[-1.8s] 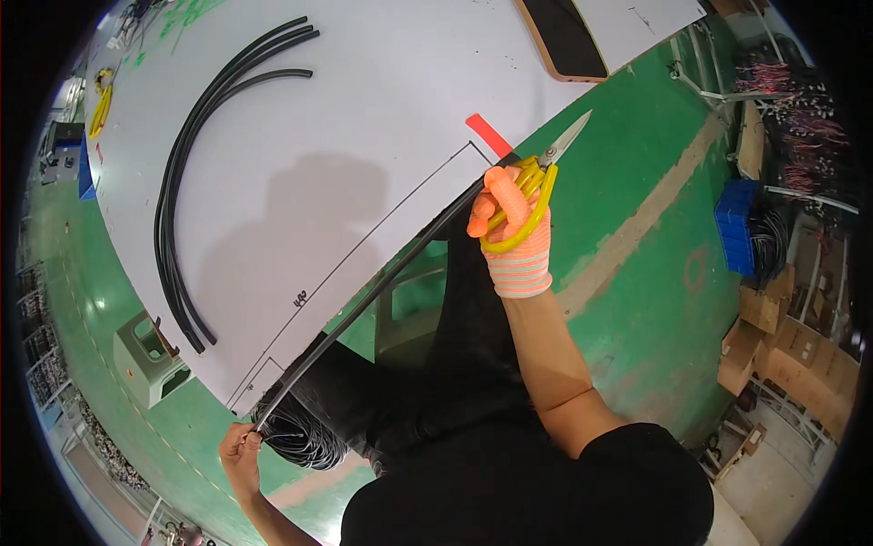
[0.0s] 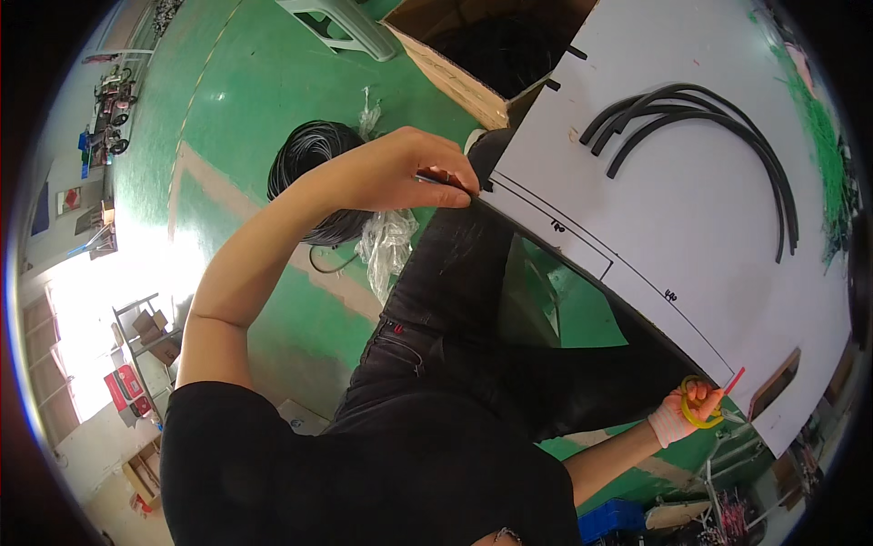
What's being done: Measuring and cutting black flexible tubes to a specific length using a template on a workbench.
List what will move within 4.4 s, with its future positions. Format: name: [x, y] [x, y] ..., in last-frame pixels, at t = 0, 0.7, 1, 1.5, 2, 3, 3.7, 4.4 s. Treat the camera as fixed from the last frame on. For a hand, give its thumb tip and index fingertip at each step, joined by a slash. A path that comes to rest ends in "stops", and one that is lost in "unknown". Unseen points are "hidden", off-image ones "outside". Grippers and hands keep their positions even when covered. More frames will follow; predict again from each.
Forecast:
yellow-handled scissors: [707, 405] [826, 363] [612, 269] [608, 243] [657, 234] hidden hidden hidden
black flexible tube length: [600, 285] [727, 145] [728, 130] [719, 133] [738, 113] hidden hidden hidden
black flexible tube length: hidden hidden hidden hidden [577, 156] [613, 313] [615, 299] [602, 277]
left hand: [464, 205]/[469, 196] [541, 161]/[536, 175] [561, 156]/[555, 175] [569, 162]/[559, 180] [568, 160]/[572, 173] [467, 266]/[476, 244] [489, 225]/[495, 214] [496, 228]/[498, 217]
right hand: [720, 393]/[713, 393] [834, 348]/[818, 306] [593, 301]/[579, 302] [595, 278]/[587, 281] [598, 246]/[597, 245] [743, 413]/[747, 409] [725, 407]/[719, 410] [726, 380]/[725, 376]

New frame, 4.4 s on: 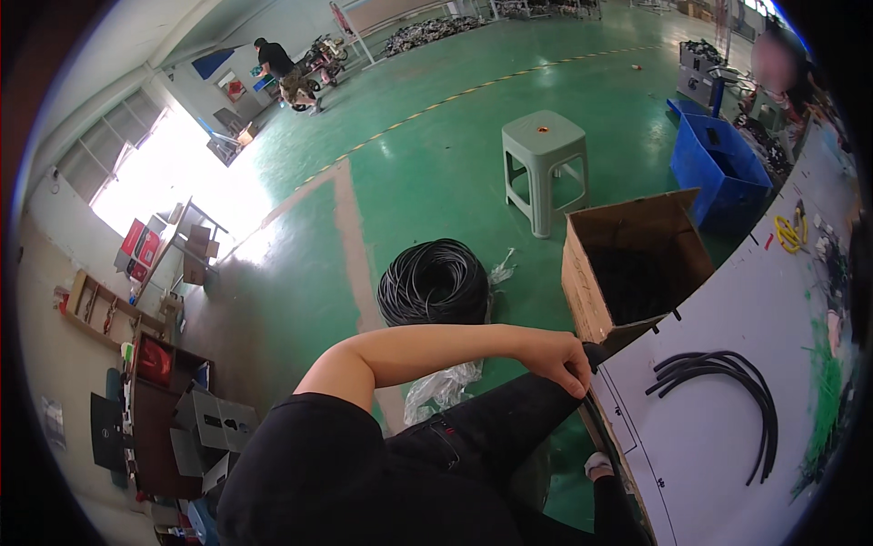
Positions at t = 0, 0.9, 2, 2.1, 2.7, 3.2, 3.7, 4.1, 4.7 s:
black flexible tube length: [617, 464] [635, 522] [639, 525] [640, 526] [647, 526] [643, 524] [619, 473] [623, 477] [623, 464]
left hand: [579, 397]/[580, 393] [543, 365]/[541, 357] unknown

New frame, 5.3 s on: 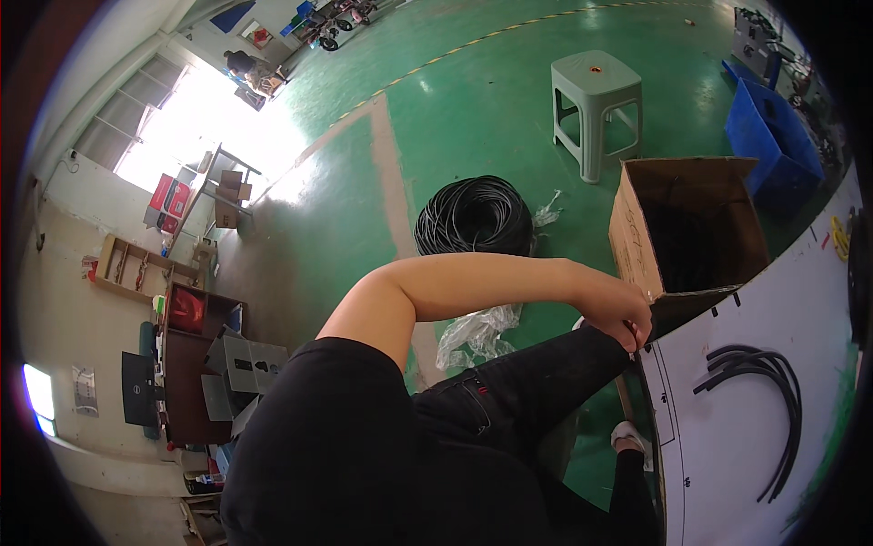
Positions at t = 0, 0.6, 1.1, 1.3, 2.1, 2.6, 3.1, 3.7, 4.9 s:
yellow-handled scissors: hidden hidden hidden outside [692, 436] [694, 426] [702, 440] outside outside
black flexible tube length: [653, 450] [654, 450] [656, 461] [663, 459] [784, 399] [782, 398] [795, 389] hidden hidden
black flexible tube length: hidden hidden hidden hidden hidden hidden [716, 372] [690, 484] [662, 531]
left hand: [630, 353]/[635, 351] [631, 351]/[634, 349] [630, 354]/[634, 353] [630, 351]/[633, 347] [715, 366]/[702, 371] [715, 368]/[699, 375] [713, 370]/[698, 377] [616, 385]/[616, 385] [622, 345]/[610, 330]
right hand: outside outside outside outside [679, 450]/[661, 442] [677, 435]/[664, 434] [674, 428]/[663, 434] [691, 522]/[692, 516] outside

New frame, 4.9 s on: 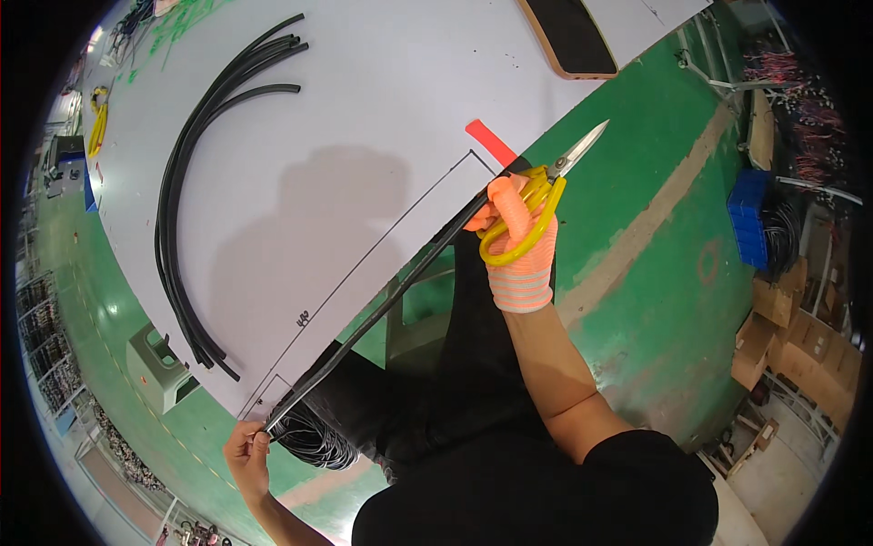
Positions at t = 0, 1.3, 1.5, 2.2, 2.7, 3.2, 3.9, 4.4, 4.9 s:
yellow-handled scissors: [546, 184] [558, 181] [558, 169] [568, 160] outside [245, 375] [244, 350] [185, 440] outside
black flexible tube length: [382, 308] [381, 315] [380, 308] [386, 291] [182, 271] [192, 208] [186, 199] stops
left hand: [262, 435]/[264, 433] [272, 431]/[268, 424] [269, 432]/[265, 423] [264, 429]/[260, 422] [201, 432]/[212, 424] [202, 379]/[215, 370] [204, 381]/[215, 374] unknown
right hand: [501, 187]/[501, 192] [536, 154]/[538, 172] [544, 141]/[544, 152] [555, 132]/[551, 135] unknown

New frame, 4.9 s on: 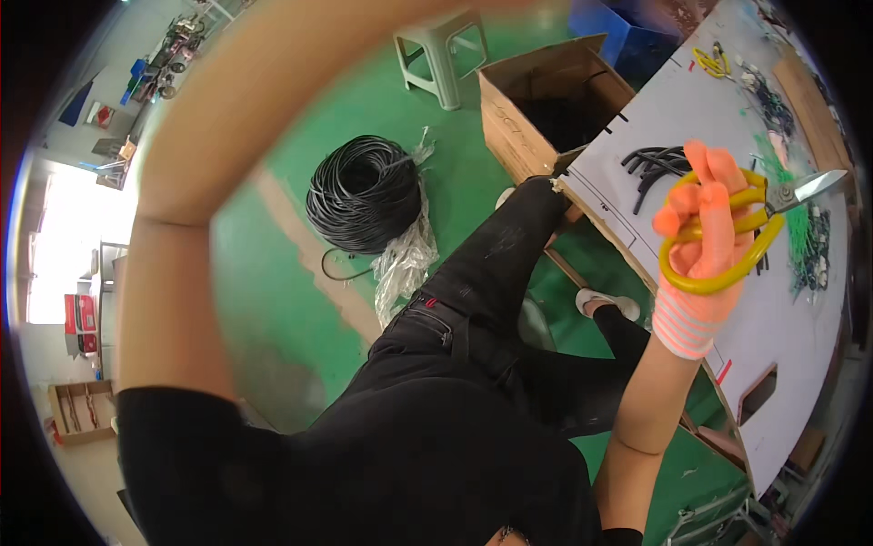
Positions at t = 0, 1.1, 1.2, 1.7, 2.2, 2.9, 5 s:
yellow-handled scissors: [754, 207] [688, 435] [693, 423] [700, 411] [700, 410] [702, 414] [666, 224]
black flexible tube length: hidden [591, 317] [590, 314] [604, 306] [602, 304] [603, 308] [704, 195]
left hand: [779, 168]/[763, 153] [528, 169]/[526, 163] [525, 175]/[520, 166] [517, 176]/[498, 169] [515, 175]/[496, 167] [515, 176]/[500, 168] [632, 157]/[625, 165]
right hand: [724, 192]/[714, 155] [691, 414]/[689, 415] [693, 402]/[691, 404] [701, 387]/[694, 386] [701, 384]/[694, 384] [702, 388]/[694, 390] [668, 232]/[654, 242]

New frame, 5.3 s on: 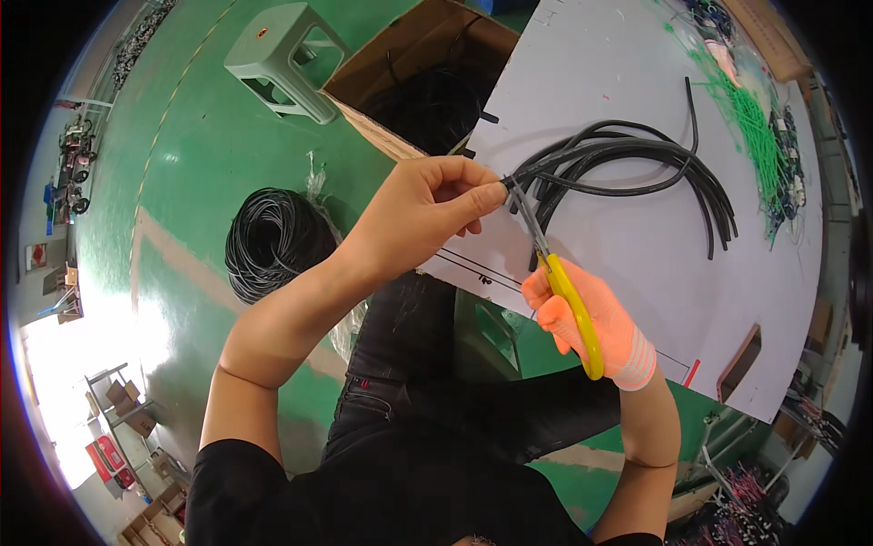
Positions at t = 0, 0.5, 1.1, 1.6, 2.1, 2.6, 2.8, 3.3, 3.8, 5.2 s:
yellow-handled scissors: [555, 270] [553, 264] [592, 315] [670, 415] [673, 404] [674, 403] [675, 405] [662, 414] [671, 403] [596, 307]
black flexible tube length: [634, 142] [634, 144] [645, 103] stops
black flexible tube length: hidden hidden [539, 297] [567, 353] [579, 348] [579, 346] [579, 348] [559, 345] [538, 326] [638, 177]
left hand: [501, 194]/[496, 200] [511, 198]/[502, 208] [522, 301]/[539, 282] [374, 282]/[371, 275] [371, 270]/[364, 267] [373, 266]/[361, 265] [376, 265]/[362, 266] [386, 276]/[387, 271] [400, 276]/[402, 263] [519, 206]/[510, 222]
right hand: [535, 305]/[537, 299] [529, 288]/[538, 295] [526, 313]/[532, 281] [665, 392]/[662, 392] [667, 384]/[660, 385] [668, 383]/[660, 382] [669, 385]/[661, 385] [671, 385]/[661, 398] [684, 386]/[675, 390] [590, 343]/[579, 316]

